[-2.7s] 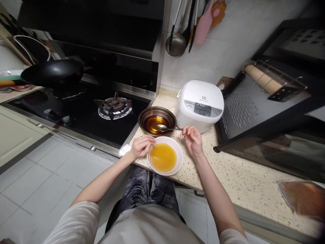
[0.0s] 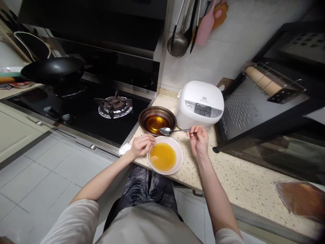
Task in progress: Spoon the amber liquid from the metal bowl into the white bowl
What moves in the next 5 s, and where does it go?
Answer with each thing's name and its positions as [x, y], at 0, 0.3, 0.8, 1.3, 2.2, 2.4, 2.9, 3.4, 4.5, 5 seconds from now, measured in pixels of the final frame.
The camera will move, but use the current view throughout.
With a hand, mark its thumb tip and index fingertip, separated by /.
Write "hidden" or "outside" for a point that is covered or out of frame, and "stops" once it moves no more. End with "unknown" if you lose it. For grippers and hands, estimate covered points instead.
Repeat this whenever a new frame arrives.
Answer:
metal spoon: [175, 131] [172, 126] [168, 129] [167, 130] [169, 128] [172, 129] [174, 135] [173, 142] [178, 144] [175, 139]
right hand: [201, 127]/[196, 133] [189, 127]/[184, 132] [180, 127]/[176, 132] [180, 127]/[177, 132] [192, 127]/[188, 133] [196, 128]/[192, 133] [202, 129]/[198, 137] [195, 134]/[192, 141] [198, 131]/[192, 137] [204, 131]/[197, 137]

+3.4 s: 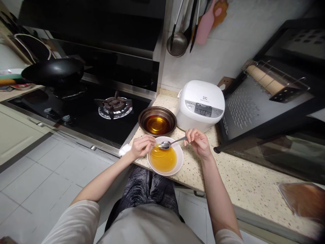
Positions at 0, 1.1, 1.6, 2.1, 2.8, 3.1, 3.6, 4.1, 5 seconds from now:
metal spoon: [173, 142] [178, 145] [175, 139] [171, 128] [167, 129] [167, 130] [165, 130] [167, 128] [175, 137]
right hand: [196, 135]/[192, 142] [198, 132]/[193, 138] [205, 131]/[198, 138] [190, 129]/[187, 130] [177, 130]/[173, 134] [178, 129]/[176, 134] [180, 128]/[179, 135] [188, 128]/[186, 136] [205, 132]/[201, 142]

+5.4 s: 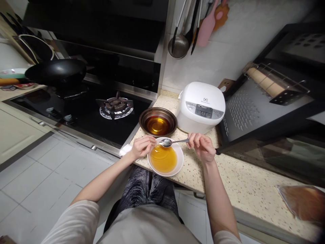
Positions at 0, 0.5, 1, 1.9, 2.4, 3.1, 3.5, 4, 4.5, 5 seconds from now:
metal spoon: [175, 142] [175, 142] [177, 141] [170, 128] [166, 131] [169, 128] [174, 131] [177, 138] [176, 140] [176, 143]
right hand: [202, 138]/[199, 148] [200, 139]/[197, 149] [200, 132]/[197, 139] [185, 127]/[181, 133] [179, 130]/[177, 136] [190, 129]/[187, 135] [201, 129]/[197, 138] [206, 132]/[202, 141] [200, 136]/[196, 144] [194, 145]/[192, 153]

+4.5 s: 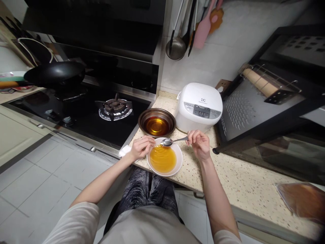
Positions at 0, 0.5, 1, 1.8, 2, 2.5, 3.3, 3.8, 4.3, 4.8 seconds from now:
metal spoon: [175, 140] [175, 143] [175, 135] [164, 131] [164, 131] [164, 130] [174, 136] [173, 142] [174, 143] [173, 130]
right hand: [198, 136]/[195, 144] [193, 145]/[190, 153] [202, 131]/[196, 139] [179, 129]/[177, 135] [178, 129]/[176, 135] [184, 129]/[182, 135] [201, 130]/[198, 139] [199, 135]/[195, 144] [196, 138]/[193, 147] [199, 128]/[195, 135]

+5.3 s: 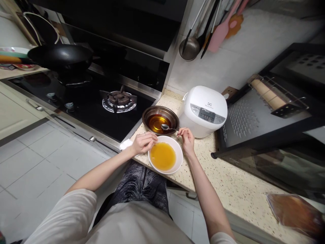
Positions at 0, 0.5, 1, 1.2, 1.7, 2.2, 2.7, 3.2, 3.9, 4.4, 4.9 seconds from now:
metal spoon: [171, 129] [169, 130] [167, 129] [169, 128] [175, 130] [177, 136] [176, 141] [177, 143] [175, 127] [170, 130] [167, 131]
right hand: [186, 130]/[181, 135] [183, 129]/[178, 135] [186, 129]/[183, 136] [190, 130]/[186, 136] [203, 131]/[197, 139] [206, 133]/[201, 141] [203, 137]/[198, 145] [201, 145]/[196, 153] [196, 130]/[191, 136] [184, 130]/[180, 136] [182, 130]/[178, 136]

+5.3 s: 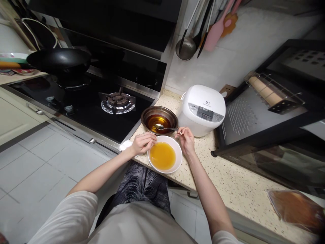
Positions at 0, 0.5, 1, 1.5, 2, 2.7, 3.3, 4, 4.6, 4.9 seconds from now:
metal spoon: [167, 128] [172, 129] [176, 133] [176, 138] [178, 142] [177, 140] [170, 128] [168, 130] [168, 126] [173, 125]
right hand: [186, 129]/[183, 135] [198, 130]/[193, 137] [207, 132]/[201, 140] [206, 135]/[200, 143] [200, 138]/[196, 145] [205, 131]/[199, 139] [186, 128]/[182, 134] [181, 128]/[177, 134] [188, 128]/[184, 134] [194, 128]/[190, 134]

